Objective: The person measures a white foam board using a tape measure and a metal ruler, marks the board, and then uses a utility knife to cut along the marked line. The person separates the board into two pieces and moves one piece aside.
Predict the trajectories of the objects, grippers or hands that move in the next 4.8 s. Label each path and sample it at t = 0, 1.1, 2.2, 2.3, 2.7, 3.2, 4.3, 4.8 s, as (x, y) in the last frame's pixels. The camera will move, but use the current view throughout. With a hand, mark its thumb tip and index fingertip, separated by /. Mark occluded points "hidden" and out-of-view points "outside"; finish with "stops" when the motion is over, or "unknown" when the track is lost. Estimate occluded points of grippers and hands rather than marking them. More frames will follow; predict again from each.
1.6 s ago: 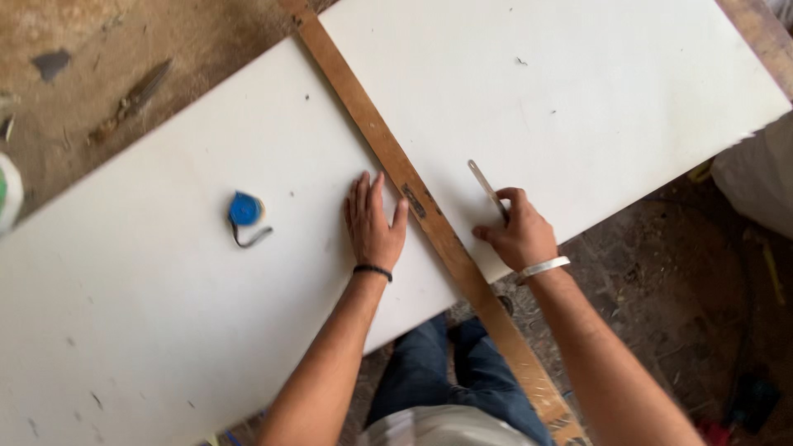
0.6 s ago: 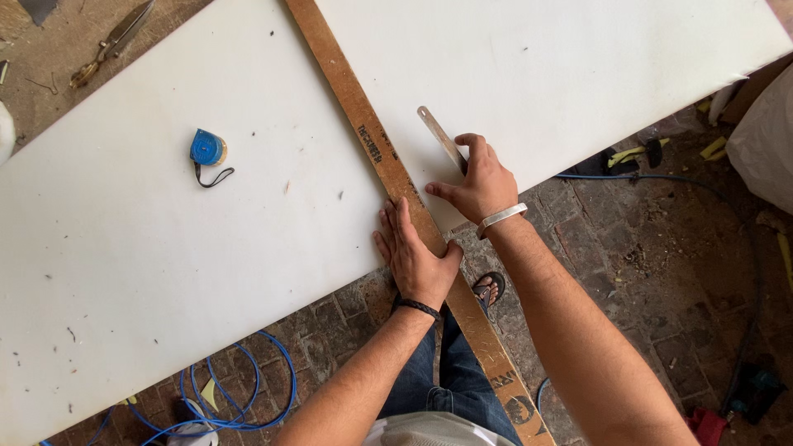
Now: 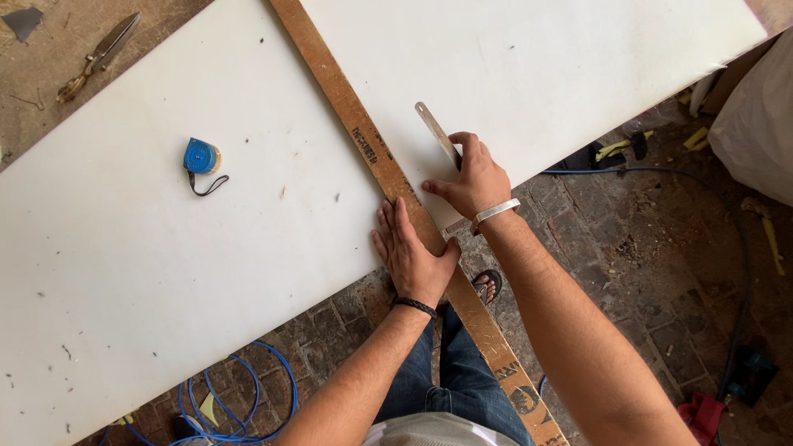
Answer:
long wooden straightedge: (409, 208) (396, 189) (323, 114) (314, 102) (283, 78) (264, 58) (395, 195) (385, 190)
long metal cutting blade: (446, 145) (450, 155) (385, 103) (375, 89) (318, 14) (310, 17) (465, 276) (465, 244)
left hand: (454, 238)/(399, 196) (439, 228)/(395, 193) (367, 160)/(327, 76) (368, 163)/(327, 80) (369, 164)/(330, 86) (366, 161)/(334, 96) (361, 140)/(326, 69) (366, 144)/(323, 72)
right hand: (424, 187)/(457, 140) (458, 189)/(465, 147) (422, 164)/(422, 163) (419, 146)/(418, 151) (350, 69)/(349, 35) (321, 46)/(315, 12) (483, 320)/(475, 281) (501, 332)/(512, 305)

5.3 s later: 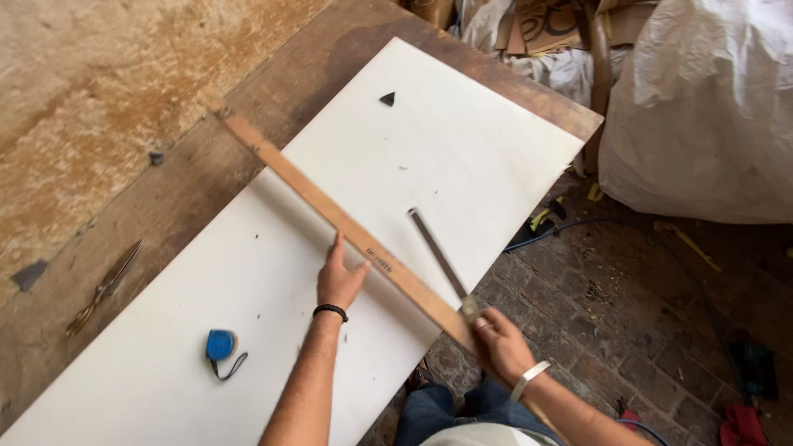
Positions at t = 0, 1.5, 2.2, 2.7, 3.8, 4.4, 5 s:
long wooden straightedge: (387, 264) (504, 135) stops
long metal cutting blade: (444, 266) (489, 175) (423, 283) (368, 189) (237, 125) (232, 111) (240, 111)
long white foam board: (304, 273) (304, 273) (303, 310) (289, 325) (219, 244) (194, 198) (198, 200)
left hand: (371, 265)/(341, 232) (426, 324)/(375, 311) (401, 318)/(399, 306) (390, 302)/(330, 292) (275, 170)/(186, 126) (243, 135)/(164, 94) (238, 132)/(171, 97)
right hand: (482, 322)/(470, 329) (528, 238)/(523, 236) (463, 343)/(457, 333) (402, 280)/(409, 280) (309, 185)/(290, 151) (295, 163)/(279, 133) (283, 138)/(266, 117)

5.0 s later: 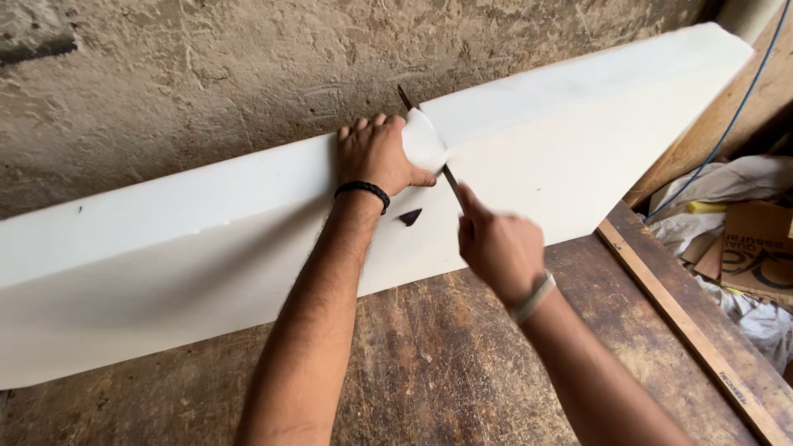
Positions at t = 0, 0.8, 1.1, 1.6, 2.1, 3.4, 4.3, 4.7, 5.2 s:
long metal cutting blade: (444, 167) (506, 293) (544, 283) (478, 308) (428, 241) (418, 229) (461, 338) (483, 403) outside
long white foam board: (347, 217) (345, 221) (345, 267) (353, 359) (365, 358) stops
left hand: (430, 184)/(396, 126) (431, 177)/(394, 119) (447, 274)/(408, 195) outside/(450, 436) (431, 348)/(407, 316) (434, 352)/(411, 320) (443, 376)/(417, 340) (463, 433)/(431, 391) (458, 436)/(429, 394)
right hand: (466, 212)/(461, 185) (541, 407)/(552, 364) (564, 424)/(600, 375) (501, 380)/(504, 342) (443, 285)/(442, 259) (428, 259)/(428, 243) (470, 370)/(464, 343) (492, 439)/(488, 407) outside

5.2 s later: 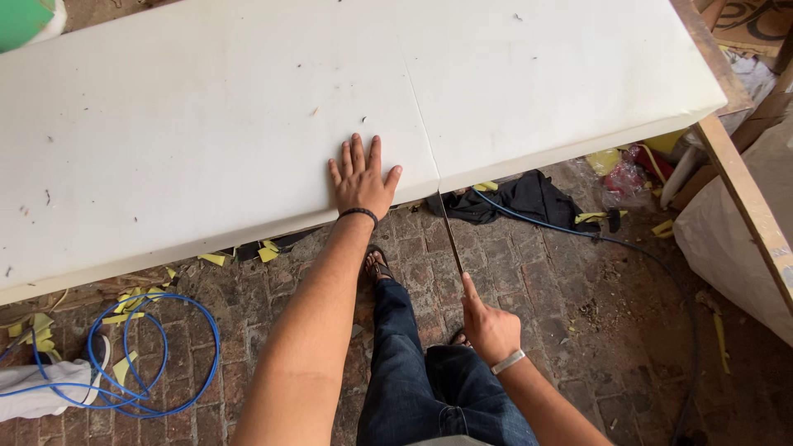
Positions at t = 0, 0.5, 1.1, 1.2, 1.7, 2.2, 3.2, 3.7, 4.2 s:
long metal cutting blade: (451, 238) (459, 217) outside outside outside outside (428, 156) (452, 229) (427, 101)
left hand: (398, 165)/(374, 135) (398, 181)/(372, 151) (383, 86)/(364, 58) (384, 86)/(364, 60) unknown
right hand: (463, 301)/(468, 271) (476, 290)/(486, 259) (399, 49)/(401, 17) (393, 35)/(396, 6) (387, 11)/outside (389, 18)/outside (437, 196)/(438, 169) (466, 298)/(472, 264) (443, 177)/(452, 140)

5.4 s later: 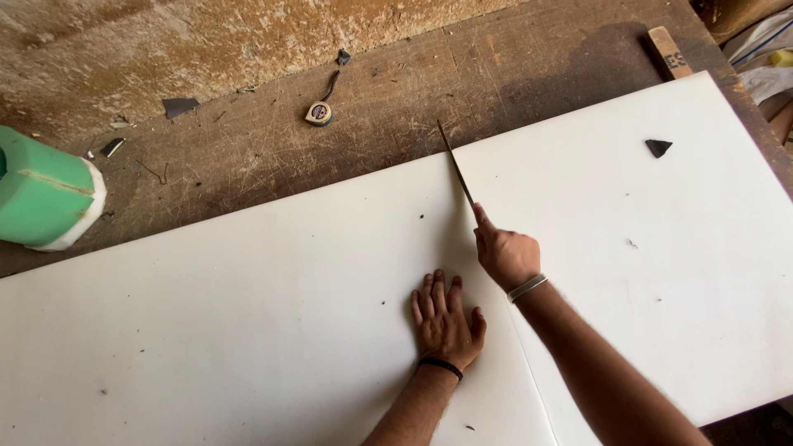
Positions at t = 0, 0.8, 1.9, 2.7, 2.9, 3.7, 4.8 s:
long metal cutting blade: (460, 176) (500, 298) (559, 434) outside (556, 445) (469, 236) (494, 288)
long white foam board: (384, 322) (384, 322) outside (264, 378) (272, 370) (262, 350) (262, 350)
left hand: (475, 308)/(452, 276) (467, 296)/(447, 267) outside/(463, 440) outside/(486, 426) outside/(480, 440) (458, 315)/(440, 281) (458, 315)/(440, 283)
right hand: (474, 228)/(475, 200) (521, 348)/(514, 316) outside outside outside (491, 280)/(491, 264) (517, 344)/(514, 323)

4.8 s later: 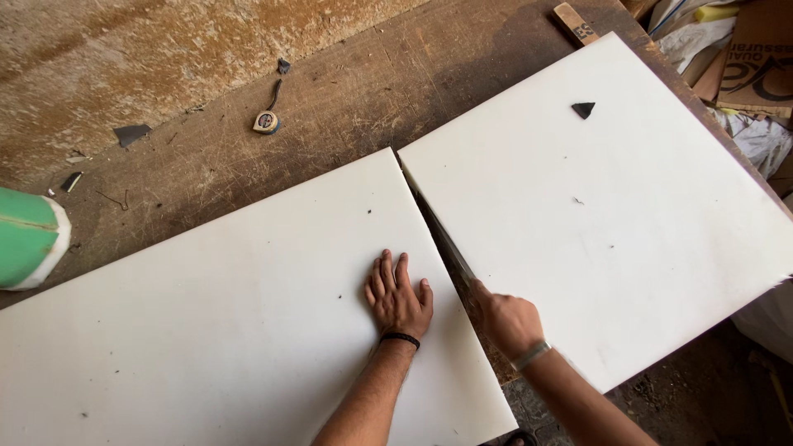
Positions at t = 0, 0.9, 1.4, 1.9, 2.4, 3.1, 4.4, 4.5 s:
long metal cutting blade: (456, 254) (371, 247) (371, 247) (371, 247) (371, 247) (371, 247) hidden hidden
square white foam piece: (592, 208) (589, 203) (627, 189) (606, 196) (552, 182) (602, 165) (465, 329) (456, 409)
left hand: (422, 283)/(402, 256) (380, 295)/(387, 284) (553, 368)/(529, 328) outside/(739, 267) (586, 305)/(576, 279) (534, 313)/(507, 308) outside outside
right hand: (480, 299)/(476, 282) (655, 319)/(711, 333) (722, 287)/(670, 289) (744, 303)/(731, 324) (680, 283)/(651, 300) (682, 251)/(688, 256) (644, 377)/(590, 342) (638, 411)/(579, 384)

